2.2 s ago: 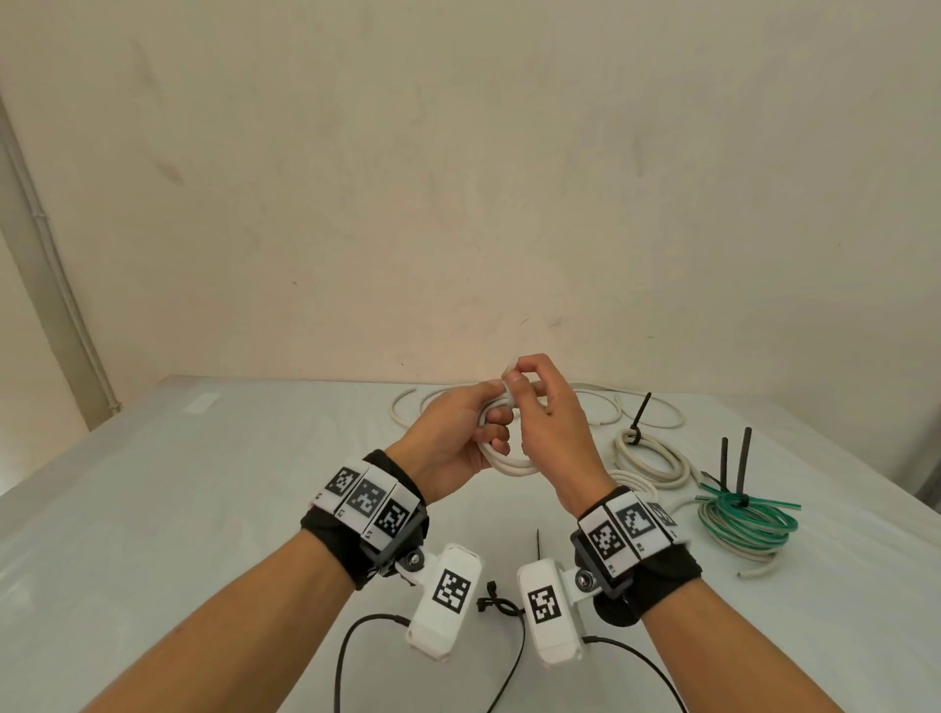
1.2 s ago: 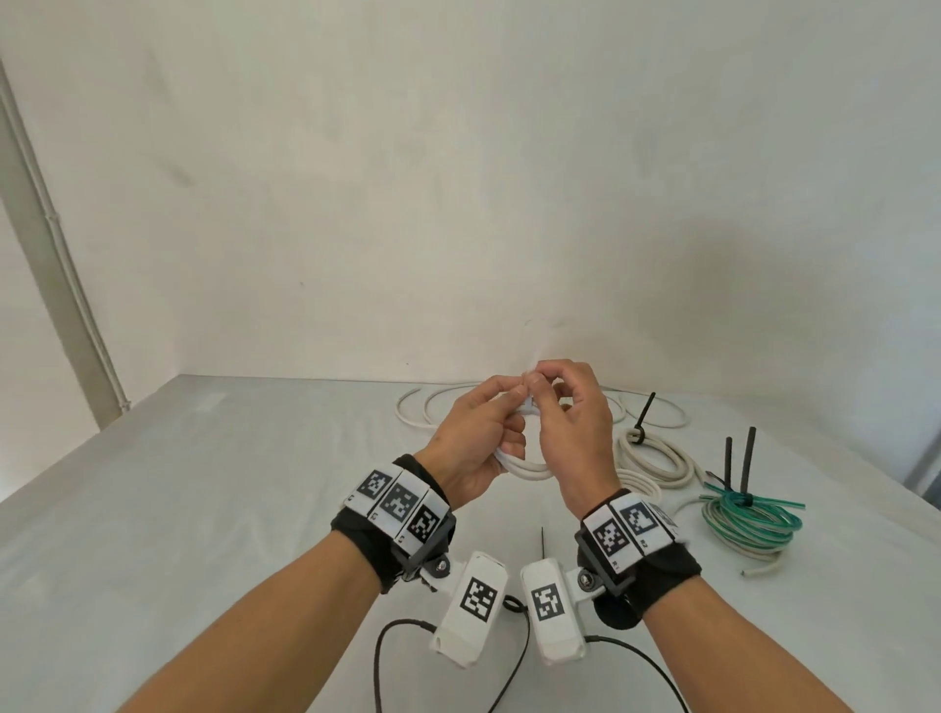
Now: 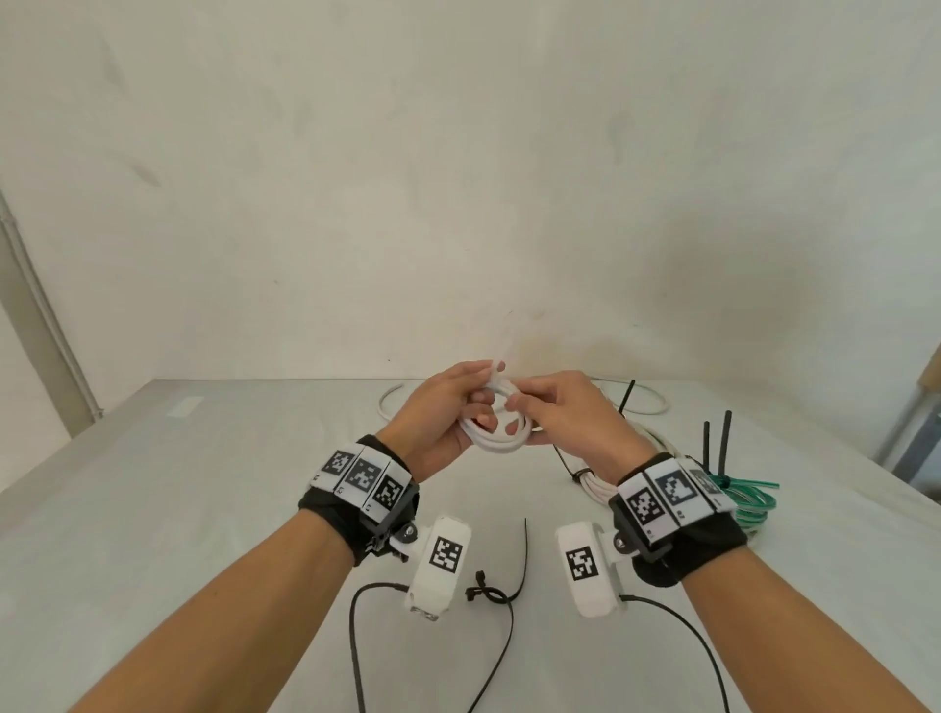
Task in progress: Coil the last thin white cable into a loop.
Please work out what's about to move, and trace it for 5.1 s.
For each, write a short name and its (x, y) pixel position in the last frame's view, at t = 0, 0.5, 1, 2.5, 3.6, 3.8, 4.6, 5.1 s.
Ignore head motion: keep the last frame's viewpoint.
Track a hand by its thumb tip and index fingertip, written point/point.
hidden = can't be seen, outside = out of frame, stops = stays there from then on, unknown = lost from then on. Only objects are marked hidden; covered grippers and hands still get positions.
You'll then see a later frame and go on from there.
coiled thin white cable with white zip tie: (497, 416) (616, 444) (618, 443) hidden hidden hidden hidden hidden
thin white cable: (603, 382) (603, 382) (603, 382) (506, 345) (406, 309) (413, 317) (464, 319) (469, 307)
left hand: (488, 378)/(504, 372) (503, 428)/(515, 440) (470, 425)/(480, 438) (473, 395)/(466, 390) (376, 217)/(378, 210) (382, 199)/(378, 200) (438, 370)/(446, 376) (449, 351)/(455, 359)
right hand: (514, 400)/(498, 395) (642, 429)/(641, 427) (636, 440)/(638, 435) (534, 281)/(522, 278) (428, 286)/(407, 341) (420, 323)/(410, 366) (468, 290)/(464, 292) (471, 303)/(474, 308)

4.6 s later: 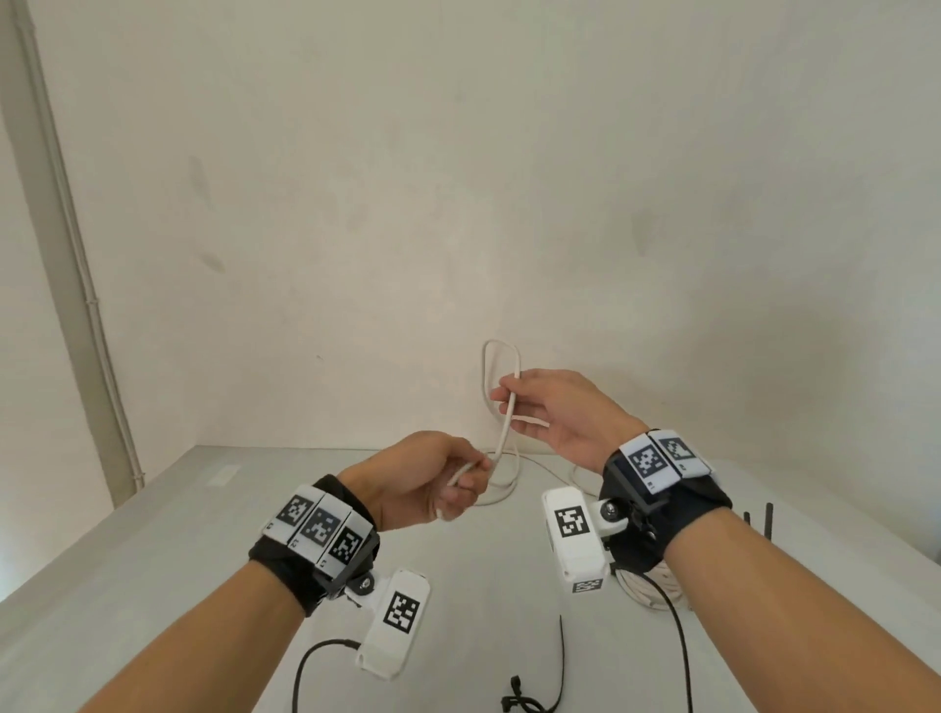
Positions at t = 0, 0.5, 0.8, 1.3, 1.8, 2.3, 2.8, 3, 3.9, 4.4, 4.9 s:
thin white cable: (506, 419) (510, 408) (506, 406) (492, 431) (478, 438) (482, 439) (506, 422) (488, 415) (478, 405) (505, 438) (487, 423)
left hand: (476, 460)/(484, 467) (488, 444)/(494, 452) (480, 446)/(504, 454) (443, 372)/(448, 369) (437, 358)/(439, 361) (474, 359)/(452, 362) (497, 451)/(481, 457) (482, 394)/(480, 442) (484, 324)/(466, 343) (522, 438)/(491, 450) (476, 412)/(480, 441)
right hand: (506, 382)/(502, 384) (508, 392)/(510, 398) (530, 369)/(508, 399) (499, 432)/(492, 436) (479, 443)/(482, 449) (514, 428)/(499, 435) (523, 374)/(513, 384) (537, 343)/(520, 369) (497, 419)/(481, 424) (519, 381)/(498, 390) (549, 338)/(522, 380)

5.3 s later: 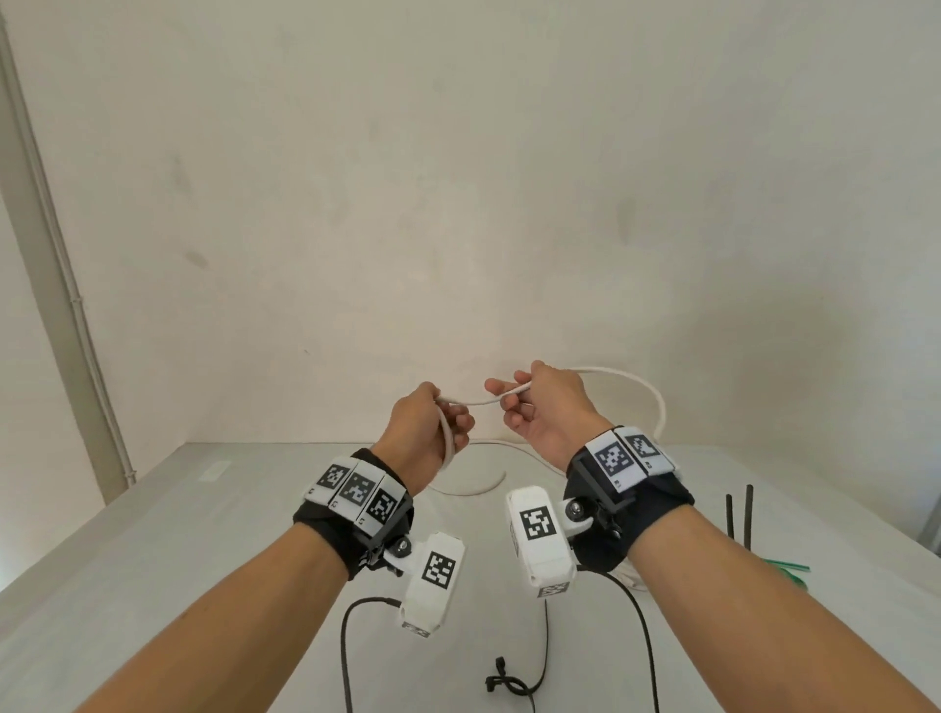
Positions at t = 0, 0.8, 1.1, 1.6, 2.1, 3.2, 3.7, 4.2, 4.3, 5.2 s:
thin white cable: (463, 412) (473, 410) (469, 433) (478, 450) (476, 465) (496, 458) (515, 441) (493, 450) (496, 450) (472, 478)
left hand: (440, 399)/(440, 403) (466, 343)/(455, 372) (454, 360)/(438, 410) (472, 379)/(464, 433) (470, 389)/(451, 445) (495, 381)/(497, 433) (477, 414)/(498, 443) (444, 394)/(475, 416) (452, 402)/(482, 421) (466, 413)/(465, 445)
right hand: (536, 378)/(524, 378) (488, 432)/(467, 429) (531, 396)/(509, 411) (487, 362)/(462, 372) (490, 372)/(480, 382) (519, 391)/(498, 399) (561, 387)/(538, 394) (516, 385)/(499, 397) (519, 388)/(501, 398) (496, 425)/(483, 431)

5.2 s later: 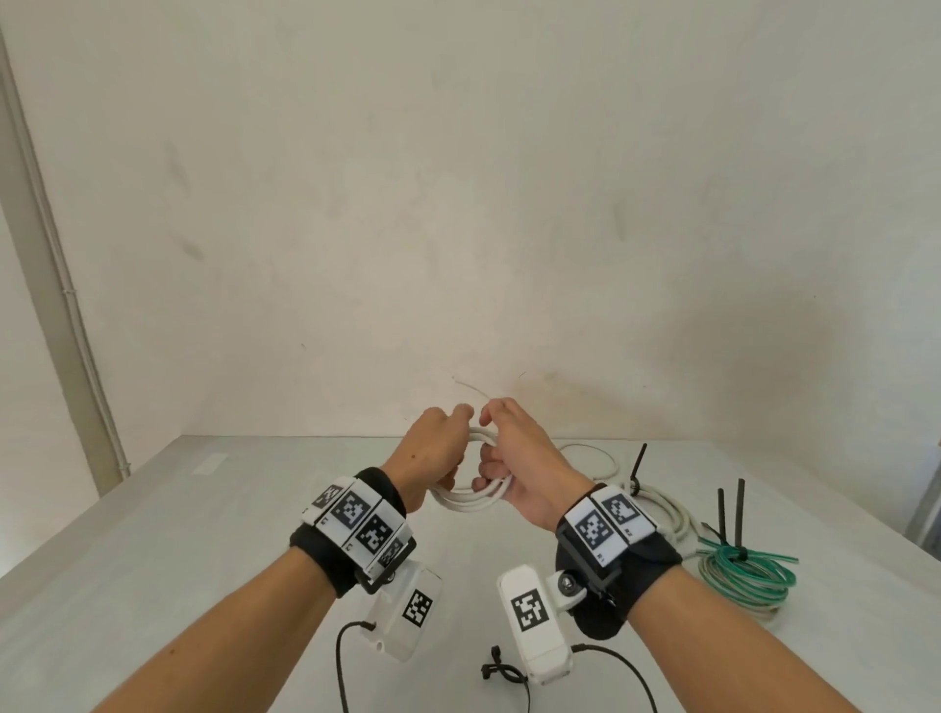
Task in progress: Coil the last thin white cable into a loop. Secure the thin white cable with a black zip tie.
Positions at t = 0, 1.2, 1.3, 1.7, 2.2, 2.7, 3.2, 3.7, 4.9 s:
thin white cable: (469, 470) (501, 470) (500, 464) (495, 462) (494, 450) (473, 456) (526, 456) (524, 479) (490, 492)
black zip tie: (516, 675) (516, 675) (516, 675) (516, 675) (516, 675) (516, 675) (516, 675) (496, 707) (485, 468)
left hand: (463, 407)/(463, 437) (503, 431)/(506, 430) (502, 426)/(506, 421) (493, 444)/(473, 449) (489, 422)/(493, 450) (448, 401)/(464, 429) (493, 491)/(507, 528) (490, 652)/(487, 635) (465, 436)/(461, 459)
right hand: (493, 418)/(480, 424) (508, 402)/(476, 421) (512, 397)/(476, 417) (510, 398)/(486, 432) (515, 382)/(481, 402) (475, 389)/(468, 410) (531, 402)/(531, 431) (529, 428)/(529, 458) (493, 440)/(495, 468)

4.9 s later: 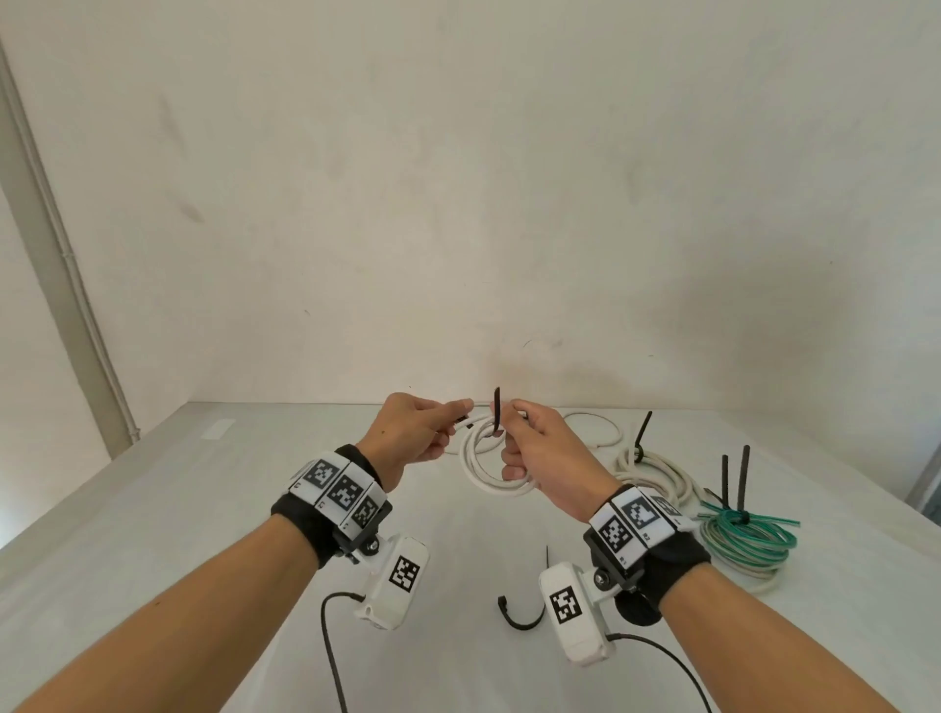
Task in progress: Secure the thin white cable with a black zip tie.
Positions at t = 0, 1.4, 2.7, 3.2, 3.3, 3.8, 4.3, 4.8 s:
black zip tie: (494, 419) (485, 376) (470, 372) (481, 374) (483, 377) (483, 387) (473, 387) (483, 383)
left hand: (471, 400)/(466, 423) (489, 415)/(506, 430) (486, 408)/(511, 406) (492, 409)/(519, 404) (494, 409)/(520, 400) (478, 420)/(498, 430) (482, 414)/(509, 413) (470, 399)/(489, 398)
right hand: (499, 403)/(501, 430) (498, 389)/(494, 399) (504, 405)/(505, 408) (492, 392)/(504, 411) (493, 390)/(505, 407) stops

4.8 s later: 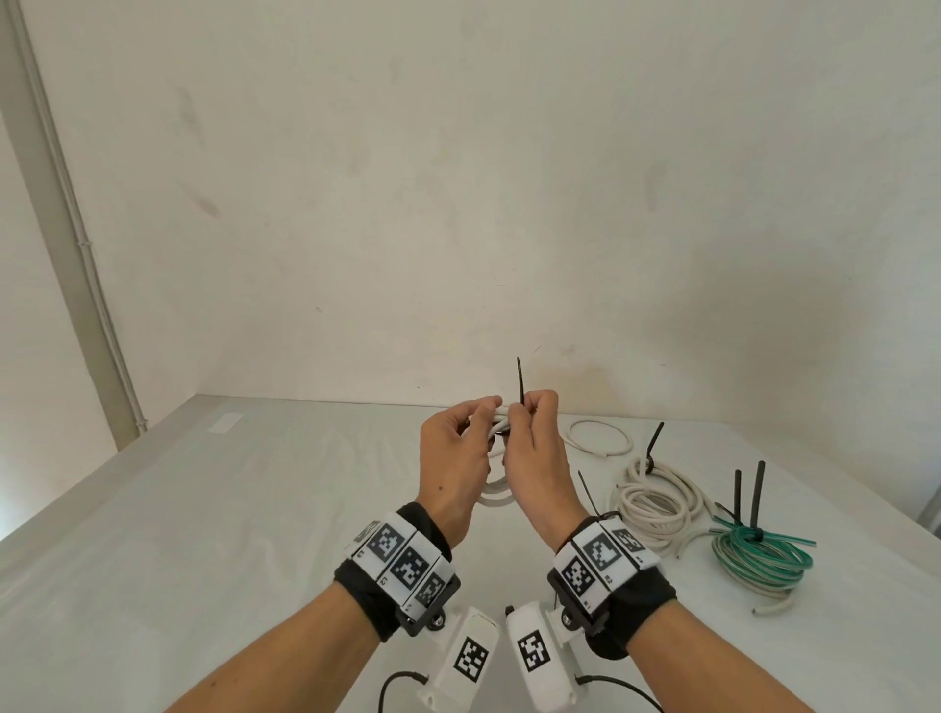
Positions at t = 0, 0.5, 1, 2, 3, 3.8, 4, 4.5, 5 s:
thin white cable: (496, 462) (484, 460) (482, 465) (484, 457) (480, 473) (472, 471) (476, 471) (480, 462) (477, 475)
black zip tie: (520, 394) (512, 398) (504, 399) (493, 406) (484, 424) (476, 429) (475, 428) (479, 424) (467, 427)
left hand: (486, 404)/(504, 404) (467, 409)/(490, 429) (464, 414)/(486, 403) (466, 400)/(487, 387) (471, 419)/(489, 407) (454, 429)/(472, 414) (461, 425)/(480, 413) (464, 402)/(476, 410) (455, 402)/(457, 390)
right hand: (521, 403)/(516, 409) (504, 405)/(503, 420) (497, 404)/(496, 428) (501, 406)/(505, 434) (498, 404)/(469, 432) (498, 421)/(490, 435) (491, 407)/(487, 431) (490, 400)/(497, 428) (478, 410)/(482, 441)

